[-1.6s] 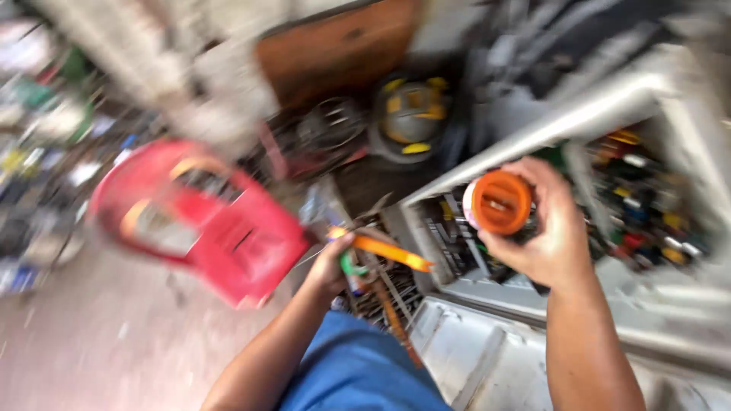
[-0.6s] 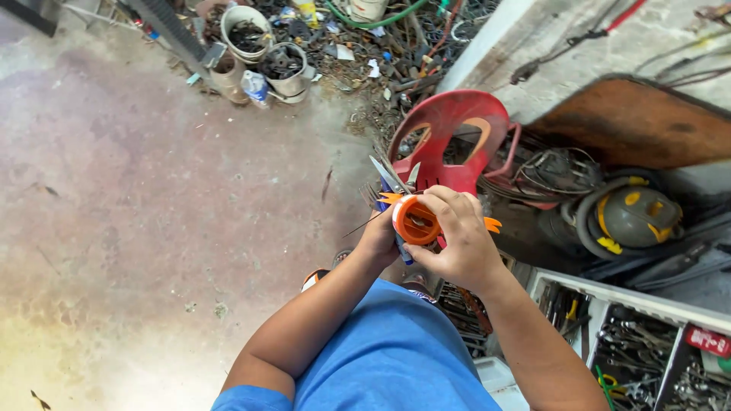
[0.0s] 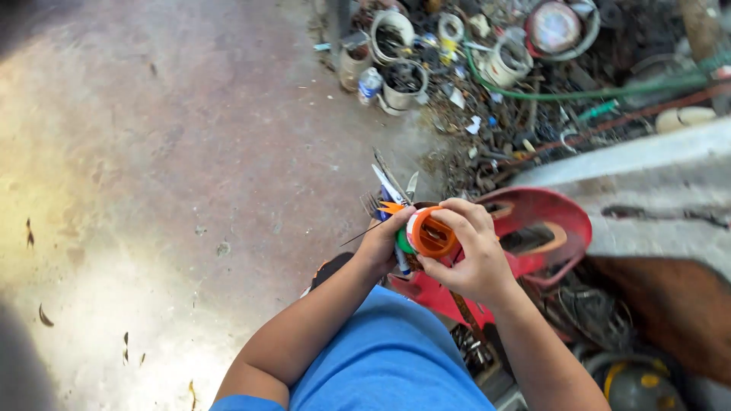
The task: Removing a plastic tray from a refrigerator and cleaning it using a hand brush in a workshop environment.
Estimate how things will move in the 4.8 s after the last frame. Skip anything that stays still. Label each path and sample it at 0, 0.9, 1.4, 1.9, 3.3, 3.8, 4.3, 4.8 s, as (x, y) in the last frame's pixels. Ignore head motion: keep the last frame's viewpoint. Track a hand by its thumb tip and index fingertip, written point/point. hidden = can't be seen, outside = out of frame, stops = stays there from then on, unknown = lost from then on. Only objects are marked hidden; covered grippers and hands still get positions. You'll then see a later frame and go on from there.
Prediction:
small orange jar: (432, 232) outside outside outside outside outside outside outside
bunch of hand tools and pens: (396, 219) outside outside outside outside outside outside outside
left hand: (420, 209)/(418, 210) outside outside outside outside outside outside outside
right hand: (422, 255)/(433, 214) outside outside outside outside outside outside outside

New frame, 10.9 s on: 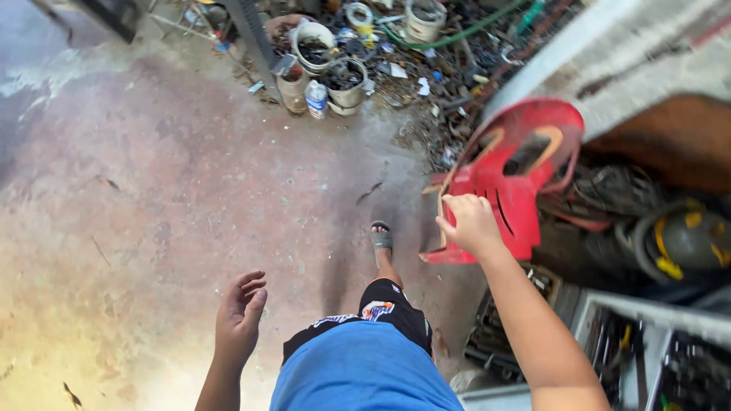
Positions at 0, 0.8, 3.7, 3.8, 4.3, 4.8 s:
red plastic chair: (503, 188) (490, 175) hidden hidden (152, 69) (152, 69)
left hand: (260, 293)/(262, 276) (259, 175)/(257, 172) outside outside (262, 21)/(263, 29) (308, 28)/(301, 34)
right hand: (438, 220)/(445, 200) (473, 169)/(477, 169) unknown

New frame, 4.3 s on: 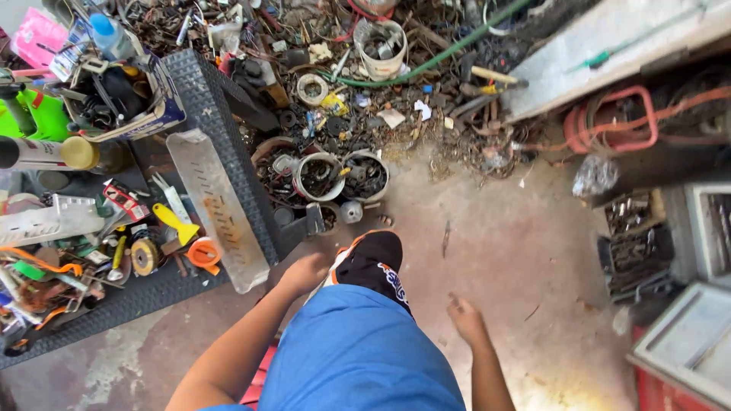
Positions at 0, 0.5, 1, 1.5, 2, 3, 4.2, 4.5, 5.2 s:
left hand: (328, 270)/(327, 268) (354, 224)/(345, 226) (390, 202)/(379, 207) (384, 198)/(380, 204) (271, 96)/(267, 101) outside outside outside outside

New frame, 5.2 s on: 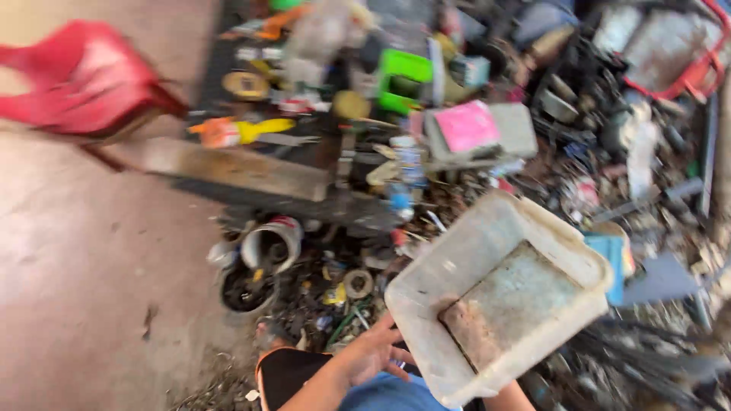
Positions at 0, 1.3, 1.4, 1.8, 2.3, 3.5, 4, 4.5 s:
translucent plastic tub: (499, 299) outside outside outside (6, 6) outside outside outside
long clear slotted plastic tray: (318, 40) (318, 40) (318, 40) (318, 40) (318, 40) (318, 40) (318, 40) (325, 10)
left hand: (404, 321)/(409, 302) outside outside outside outside outside outside outside
right hand: (460, 279)/(462, 265) (181, 238)/(199, 228) (139, 243)/(159, 232) (117, 224)/(140, 220) (120, 248)/(140, 247) (157, 20)/(173, 33) (259, 26)/(276, 31) (286, 57)/(279, 52)

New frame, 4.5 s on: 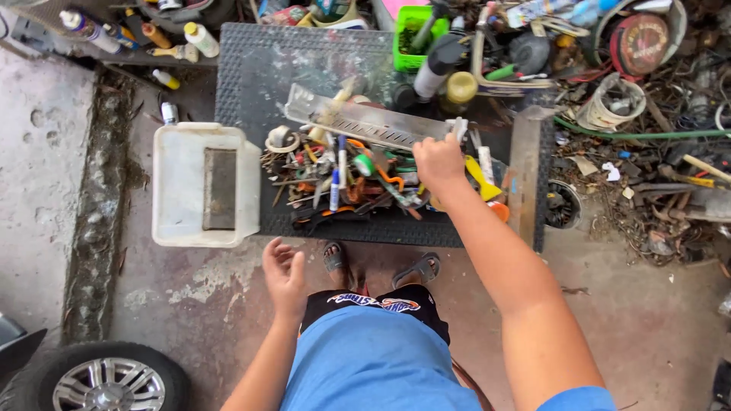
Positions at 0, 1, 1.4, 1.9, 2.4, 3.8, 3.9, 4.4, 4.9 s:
long clear slotted plastic tray: (375, 122) outside outside outside outside outside outside outside outside
left hand: (299, 255)/(279, 240) outside outside outside outside outside outside outside outside
right hand: (428, 154)/(427, 160) outside outside outside outside outside outside outside outside

